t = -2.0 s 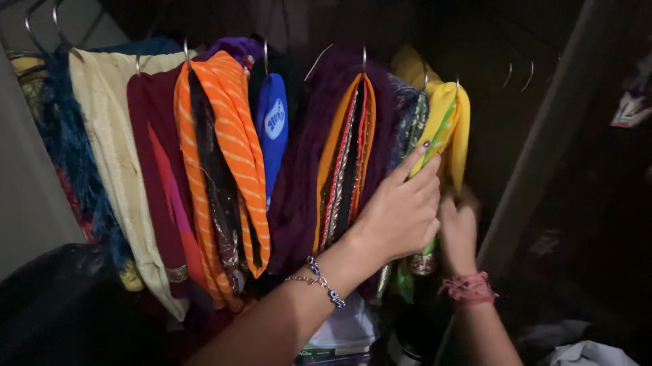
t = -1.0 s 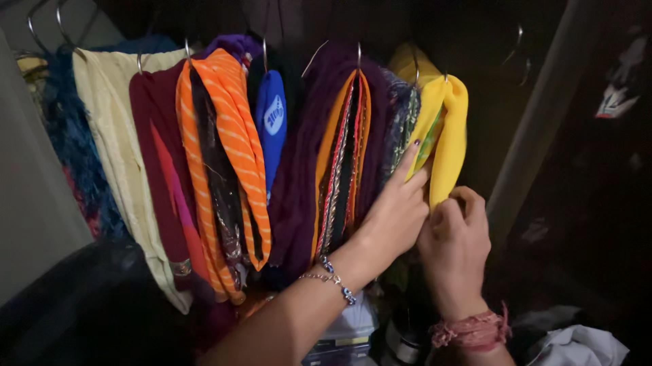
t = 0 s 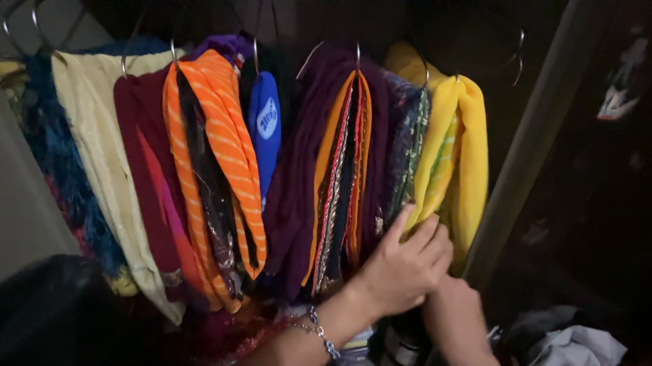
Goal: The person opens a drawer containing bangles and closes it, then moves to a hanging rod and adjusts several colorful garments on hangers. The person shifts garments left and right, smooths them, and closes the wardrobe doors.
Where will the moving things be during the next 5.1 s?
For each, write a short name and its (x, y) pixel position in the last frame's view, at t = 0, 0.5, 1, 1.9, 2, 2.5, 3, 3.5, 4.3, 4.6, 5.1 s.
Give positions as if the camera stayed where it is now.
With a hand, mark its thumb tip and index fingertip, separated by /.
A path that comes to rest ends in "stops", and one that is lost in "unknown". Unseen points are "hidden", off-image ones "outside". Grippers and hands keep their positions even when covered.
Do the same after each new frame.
yellow and green garment on hanger: (450, 168) (452, 157) (431, 158) (420, 151) (417, 144) (422, 166) (438, 174) (444, 158) (428, 158) (420, 159) (424, 174)
left hand: (430, 271)/(442, 241) (448, 145)/(446, 101) (415, 42)/(418, 32) (413, 61)/(425, 27) (400, 53)/(418, 19) (430, 45)/(427, 33) (443, 108)/(433, 79) (425, 141)/(427, 95) (400, 216)/(394, 202) (388, 239)/(385, 221) (393, 269)/(385, 247)
right hand: (430, 290)/(428, 288) (473, 135)/(487, 108) (469, 93)/(470, 67) (455, 100)/(473, 55) (456, 109)/(468, 59) (426, 117)/(470, 71) (469, 107)/(460, 83) (423, 151)/(458, 112) (402, 199)/(431, 183) (400, 211)/(432, 189) (400, 237)/(427, 221)

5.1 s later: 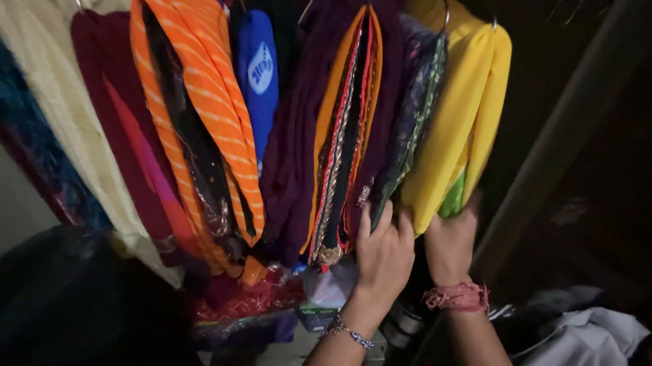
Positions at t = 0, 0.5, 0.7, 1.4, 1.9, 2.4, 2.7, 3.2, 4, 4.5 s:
yellow and green garment on hanger: (456, 127) (456, 129) (461, 126) (469, 96) (476, 90) (480, 98) (495, 97) (499, 103) (486, 119) (488, 119)
left hand: (409, 231)/(402, 207) (404, 242)/(399, 220) (410, 241)/(404, 224) (456, 206)/(442, 177) (439, 215)/(431, 207) (457, 226)/(448, 223) (465, 225)/(456, 226) (455, 222)/(445, 222) (458, 225)/(442, 223) (463, 229)/(445, 226)
right hand: (420, 197)/(452, 181) (428, 204)/(451, 189) (434, 204)/(458, 189) (448, 204)/(464, 183) (460, 199)/(473, 178) (463, 202)/(466, 189) (493, 207)/(501, 193) (530, 221)/(533, 210) (524, 230)/(528, 226) (526, 234)/(530, 227)

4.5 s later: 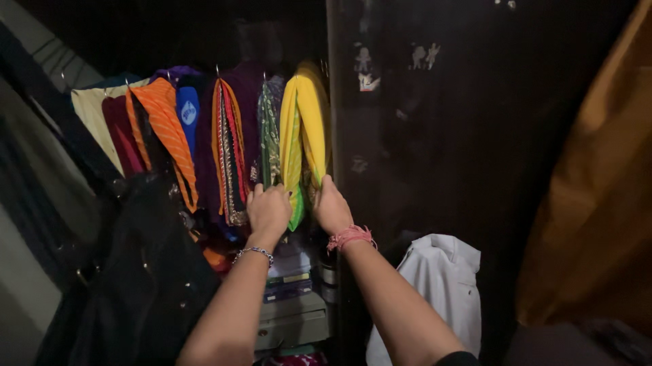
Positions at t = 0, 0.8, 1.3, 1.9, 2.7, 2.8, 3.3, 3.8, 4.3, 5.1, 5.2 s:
yellow and green garment on hanger: (305, 137) (303, 135) (300, 118) (304, 136) stops
dark metal wardrobe door: (46, 213) (46, 213) (46, 213) (46, 213) (46, 213) (46, 213) (33, 289) (92, 230) (175, 141) (234, 108) (241, 106)
left hand: (288, 194)/(282, 195) (290, 193)/(284, 193) (292, 175)/(289, 145) (293, 201)/(293, 191) (200, 269)/(196, 255) (185, 303)/(179, 289) outside outside/(135, 351) (291, 245)/(295, 205) (333, 202)/(337, 170) (338, 207)/(337, 174)
right hand: (318, 191)/(323, 188) (310, 188)/(320, 185) (295, 187)/(291, 163) (290, 209)/(289, 195) (333, 232)/(329, 211) (339, 245)/(335, 223) (359, 300)/(352, 274) (402, 307)/(395, 282) (432, 269)/(429, 247) (335, 205)/(317, 197) (343, 203)/(322, 200)

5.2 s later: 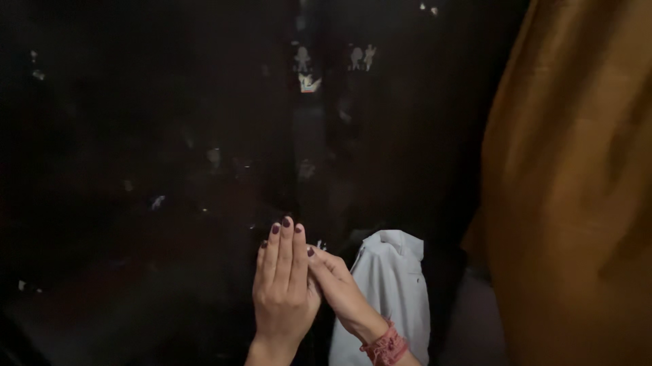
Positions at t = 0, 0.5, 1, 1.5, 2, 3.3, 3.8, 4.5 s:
dark metal wardrobe door: (153, 183) (181, 177) (137, 216) (89, 264) outside (101, 233) (133, 213) (142, 207)
left hand: (307, 259)/(298, 230) (328, 297)/(297, 258) (293, 331)/(254, 302) outside outside outside outside/(244, 342) (285, 359)/(268, 339)
right hand: (310, 253)/(288, 256) (325, 254)/(305, 267) (288, 312)/(285, 334) (291, 293)/(273, 301) (284, 291)/(272, 271) (290, 279)/(273, 265) (307, 257)/(285, 233) (298, 230)/(290, 215)

